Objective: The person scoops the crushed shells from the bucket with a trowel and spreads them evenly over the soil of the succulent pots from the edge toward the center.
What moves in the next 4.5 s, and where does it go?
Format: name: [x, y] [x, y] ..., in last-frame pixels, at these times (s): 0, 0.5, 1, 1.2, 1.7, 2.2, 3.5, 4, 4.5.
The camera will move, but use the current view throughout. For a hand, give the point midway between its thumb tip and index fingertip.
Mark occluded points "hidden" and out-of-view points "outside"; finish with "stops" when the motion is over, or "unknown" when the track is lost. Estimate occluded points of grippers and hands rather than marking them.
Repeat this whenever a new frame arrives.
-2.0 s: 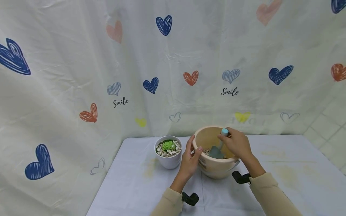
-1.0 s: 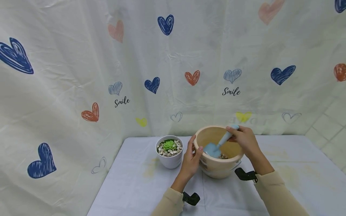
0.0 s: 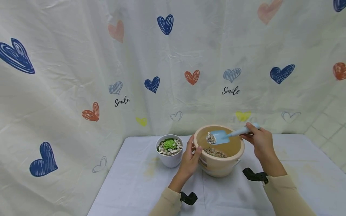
light blue trowel: [229, 135] [222, 131] [206, 131] [201, 131] [195, 131] [195, 132] [192, 134] stops
left hand: [201, 141] [180, 144] [172, 145] [174, 146] [173, 146] [170, 148] stops
right hand: [251, 124] [246, 122] [229, 122] [223, 123] [216, 123] [215, 125] [208, 125] [206, 125] [205, 125]

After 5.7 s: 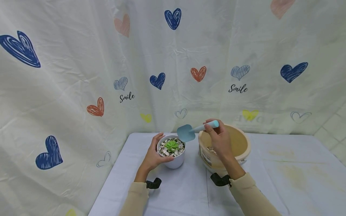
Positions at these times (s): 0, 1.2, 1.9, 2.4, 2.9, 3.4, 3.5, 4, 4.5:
light blue trowel: [194, 131] [231, 135] [228, 145] [228, 145] [224, 148] [223, 144] [223, 142] [229, 136] [231, 132]
left hand: [173, 146] [194, 142] [207, 141] [208, 141] [208, 142] [208, 142] [208, 142] [208, 142] [188, 137]
right hand: [211, 123] [245, 124] [234, 136] [234, 136] [233, 134] [239, 127] [240, 127] [252, 124] [256, 122]

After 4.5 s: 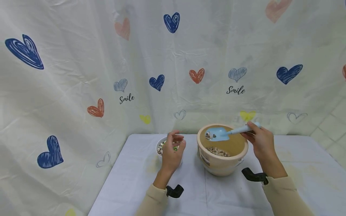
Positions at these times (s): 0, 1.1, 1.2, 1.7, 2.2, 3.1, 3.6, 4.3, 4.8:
light blue trowel: [229, 132] [203, 131] [202, 131] [195, 132] [195, 133] [194, 133] stops
left hand: [187, 137] [176, 145] [176, 145] [173, 145] [172, 147] stops
right hand: [253, 122] [226, 123] [224, 124] [216, 123] [213, 124] [210, 125] [205, 125] [207, 125] [209, 125]

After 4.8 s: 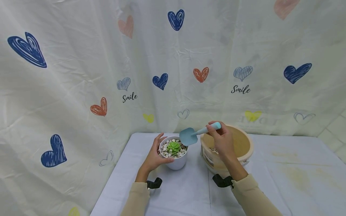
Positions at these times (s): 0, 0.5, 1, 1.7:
light blue trowel: [196, 133] [202, 132] [230, 127] [238, 149]
left hand: [173, 146] [174, 145] [180, 136] [214, 141]
right hand: [213, 125] [222, 123] [255, 120] [248, 134]

